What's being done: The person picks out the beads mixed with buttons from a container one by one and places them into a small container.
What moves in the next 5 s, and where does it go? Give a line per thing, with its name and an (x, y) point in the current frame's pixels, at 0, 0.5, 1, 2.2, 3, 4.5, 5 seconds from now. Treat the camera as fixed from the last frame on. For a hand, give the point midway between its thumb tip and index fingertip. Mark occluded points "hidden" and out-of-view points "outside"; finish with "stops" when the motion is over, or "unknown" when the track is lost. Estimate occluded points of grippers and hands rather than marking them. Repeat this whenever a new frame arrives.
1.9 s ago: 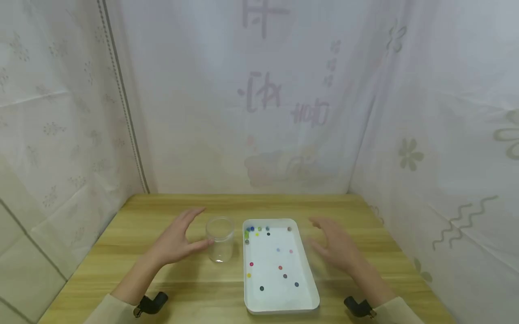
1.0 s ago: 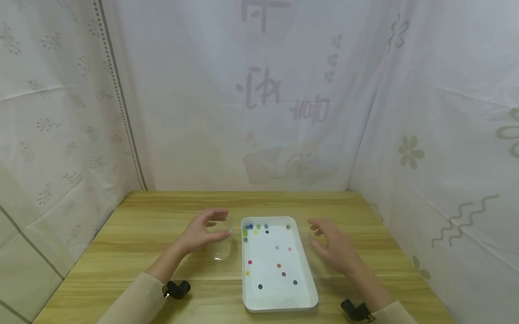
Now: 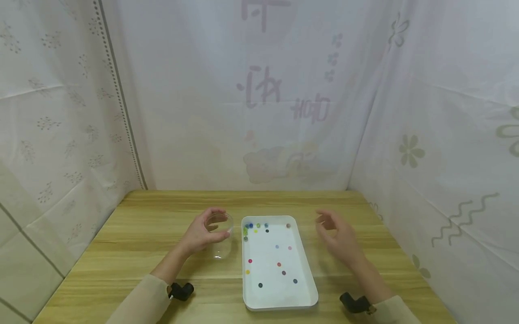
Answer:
right hand: (327, 219) (334, 206) (323, 200) (271, 210) (264, 224) (256, 238) (255, 240)

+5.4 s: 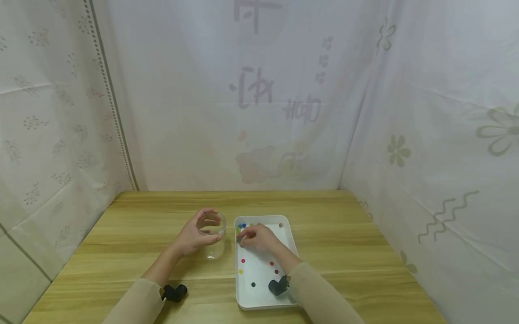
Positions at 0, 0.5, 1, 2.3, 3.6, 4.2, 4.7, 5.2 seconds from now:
gray-brown bead: (239, 239) (239, 240) (239, 239) (239, 238) (241, 228) (242, 222) (244, 216) (239, 209)
right hand: (248, 242) (248, 242) (248, 242) (248, 241) (249, 229) (250, 224) (252, 218) (248, 211)

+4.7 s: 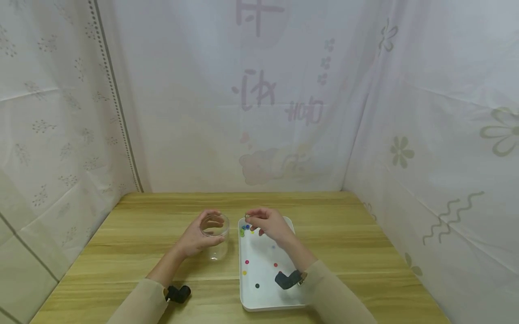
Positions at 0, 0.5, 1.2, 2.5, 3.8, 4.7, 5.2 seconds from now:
gray-brown bead: (247, 216) (242, 209) (230, 206) (217, 219) hidden (213, 257) (213, 257)
right hand: (255, 219) (250, 211) (238, 208) (226, 224) (228, 217) (253, 210) (262, 208)

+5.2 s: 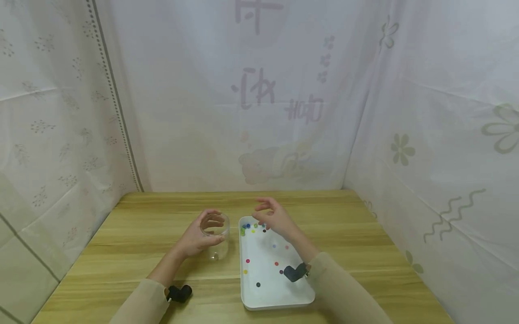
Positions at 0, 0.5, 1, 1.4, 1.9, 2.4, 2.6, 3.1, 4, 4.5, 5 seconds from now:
right hand: (263, 207) (264, 208) (255, 216) (254, 228) (254, 235) (253, 237) (253, 238) (252, 239) (252, 238) (253, 236) (253, 232)

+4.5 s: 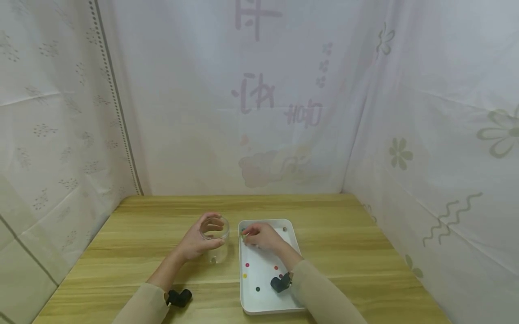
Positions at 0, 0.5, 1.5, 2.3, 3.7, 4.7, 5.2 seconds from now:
light green bead: (244, 237) (245, 233) (245, 223) (248, 214) (223, 216) (219, 219) hidden
right hand: (252, 239) (253, 235) (253, 225) (256, 217) (232, 219) (226, 222) (232, 217)

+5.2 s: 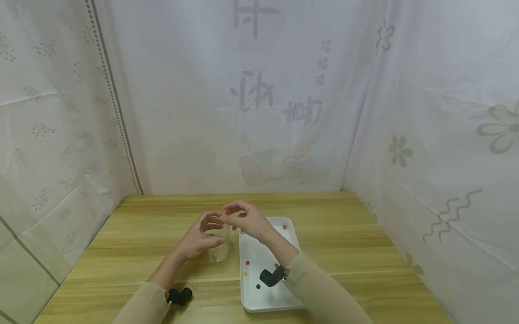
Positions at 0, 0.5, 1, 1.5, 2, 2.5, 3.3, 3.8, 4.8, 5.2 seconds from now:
right hand: (232, 215) (254, 211) (271, 207) (269, 210) (257, 218) (252, 230) (252, 236) (252, 239) (253, 231) (252, 225)

